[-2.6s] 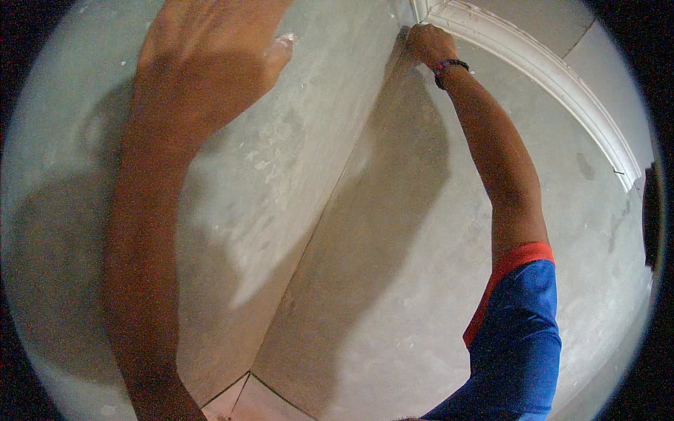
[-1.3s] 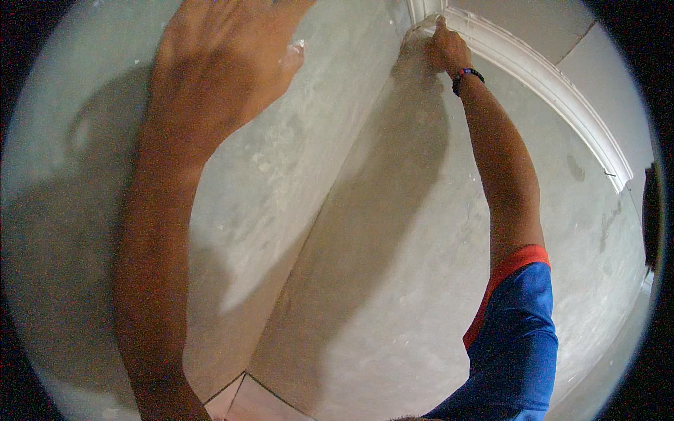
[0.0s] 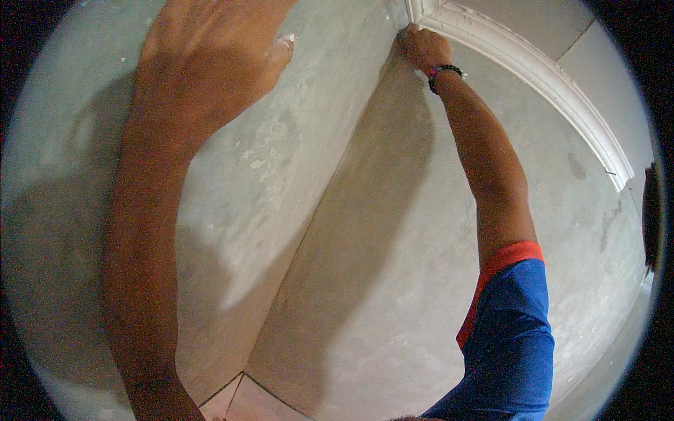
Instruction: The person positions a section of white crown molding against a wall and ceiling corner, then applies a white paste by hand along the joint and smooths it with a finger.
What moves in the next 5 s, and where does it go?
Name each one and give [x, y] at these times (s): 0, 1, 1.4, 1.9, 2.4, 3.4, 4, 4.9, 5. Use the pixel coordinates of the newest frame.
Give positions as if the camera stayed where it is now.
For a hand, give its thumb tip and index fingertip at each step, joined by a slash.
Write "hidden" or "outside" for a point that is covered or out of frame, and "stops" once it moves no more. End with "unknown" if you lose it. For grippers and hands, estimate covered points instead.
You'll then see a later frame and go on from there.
left hand: [265, 30]/outside [223, 46]/outside [199, 51]/outside [240, 37]/outside [234, 24]/outside [193, 38]/outside [479, 163]/[479, 141] [490, 227]/[524, 237] [489, 228]/[524, 239]
right hand: [405, 36]/[414, 28] [452, 37]/[453, 9] [463, 56]/[450, 28] [431, 37]/[416, 25] [457, 41]/[439, 29] [547, 138]/[536, 98] [562, 239]/[551, 180] [517, 259]/[521, 223] [518, 261]/[521, 229]

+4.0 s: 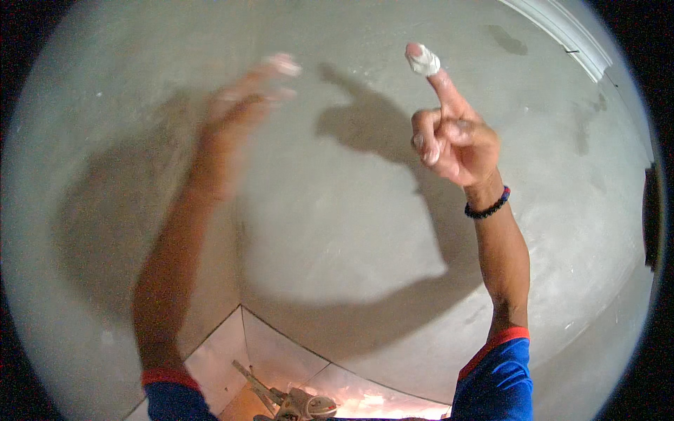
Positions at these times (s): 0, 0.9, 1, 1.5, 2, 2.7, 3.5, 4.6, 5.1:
left hand: [251, 90]/[273, 62] [346, 139]/[423, 138] [344, 141]/[422, 141] [355, 154]/[429, 147] [371, 145]/[430, 150] [212, 99]/[189, 66] [210, 97]/[203, 58] [210, 101]/[199, 65] [214, 105]/[201, 70]
right hand: [451, 128]/[412, 55] [435, 167]/[416, 123] [443, 169]/[424, 130] [443, 183]/[434, 138] [435, 186]/[420, 160] [355, 9]/outside outside outside outside

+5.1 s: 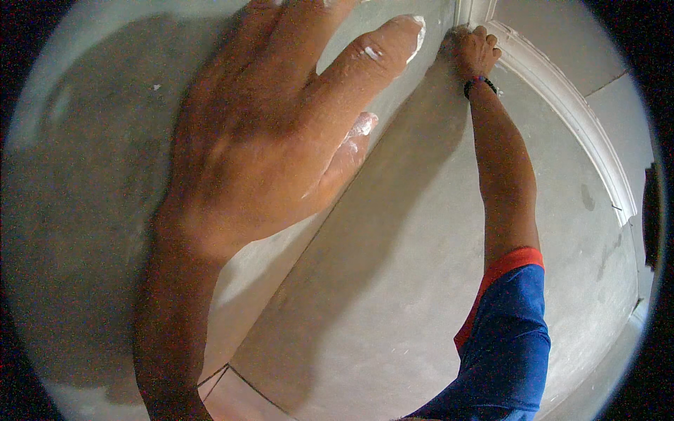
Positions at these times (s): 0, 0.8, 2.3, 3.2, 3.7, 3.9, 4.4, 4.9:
left hand: [333, 118]/[386, 35] [313, 120]/[370, 34] [272, 124]/[338, 35] [270, 104]/[328, 44] [267, 111]/[324, 41] [256, 123]/[312, 47] [264, 119]/[314, 44] [264, 127]/[313, 53]
right hand: [459, 36]/[462, 32] [450, 53]/[455, 36] [459, 58]/[465, 42] [435, 50]/[447, 34] [465, 62]/[473, 49] [486, 75]/[493, 64] [554, 135]/[564, 123] [570, 109]/[586, 116]

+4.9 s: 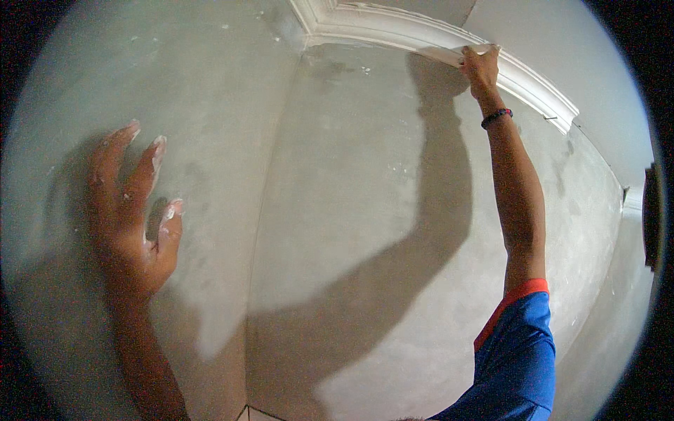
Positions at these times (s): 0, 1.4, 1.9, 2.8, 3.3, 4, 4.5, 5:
left hand: [156, 205]/[156, 142] [190, 191]/[194, 130] [191, 197]/[192, 135] [188, 202]/[190, 137] unknown
right hand: [463, 48]/[484, 46] [329, 36]/[351, 14] [347, 27]/[348, 29] [355, 22]/[364, 27] [344, 22]/[350, 11] [336, 24]/[354, 11] [348, 18]/[347, 18] [335, 23]/[331, 27]

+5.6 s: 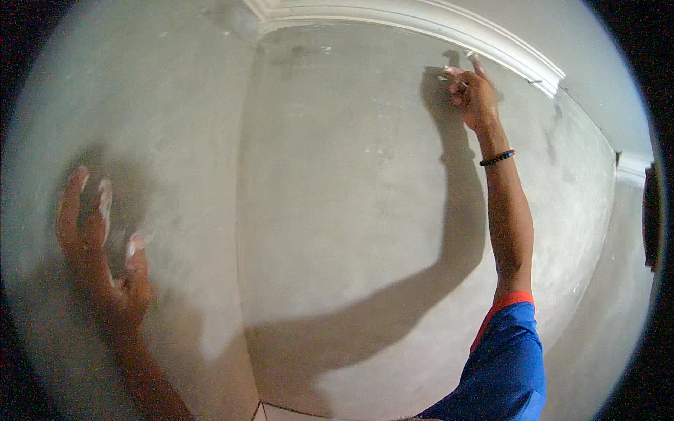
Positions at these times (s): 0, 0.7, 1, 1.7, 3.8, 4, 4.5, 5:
left hand: [123, 232]/[105, 179] [123, 287]/[93, 241] [118, 317]/[81, 267] [117, 295]/[85, 244] [123, 284]/[92, 235] [119, 277]/[92, 228] [100, 276]/[80, 234] [95, 269]/[81, 229]
right hand: [457, 67]/[463, 55] [468, 65]/[469, 71] [387, 37]/[389, 45] [317, 40]/[319, 22] [514, 86]/[501, 65] [532, 99]/[518, 77] [542, 104]/[532, 84] [560, 122]/[553, 102]

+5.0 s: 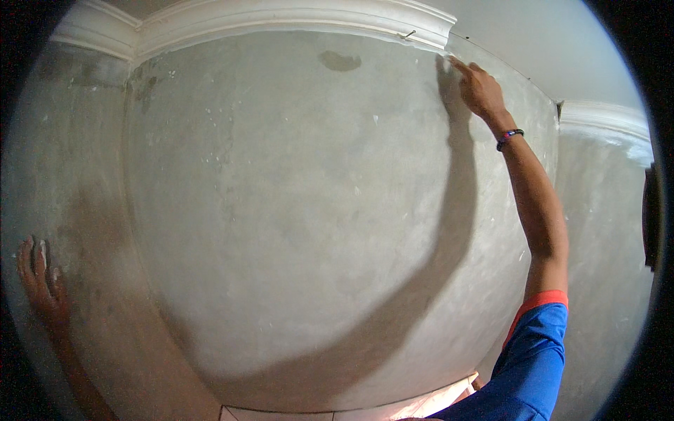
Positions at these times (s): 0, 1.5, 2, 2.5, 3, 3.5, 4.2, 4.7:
left hand: [47, 268]/[37, 243] [54, 278]/[45, 247] [59, 266]/[48, 232] [66, 262]/[53, 231] [70, 258]/[57, 228] [72, 259]/[59, 230] unknown
right hand: [464, 79]/[451, 58] outside/[369, 4] [245, 6]/[262, 3] [168, 43]/[183, 25] [166, 52]/[172, 24] [169, 50]/[168, 27] [162, 45]/[164, 22] [163, 44]/[168, 18]

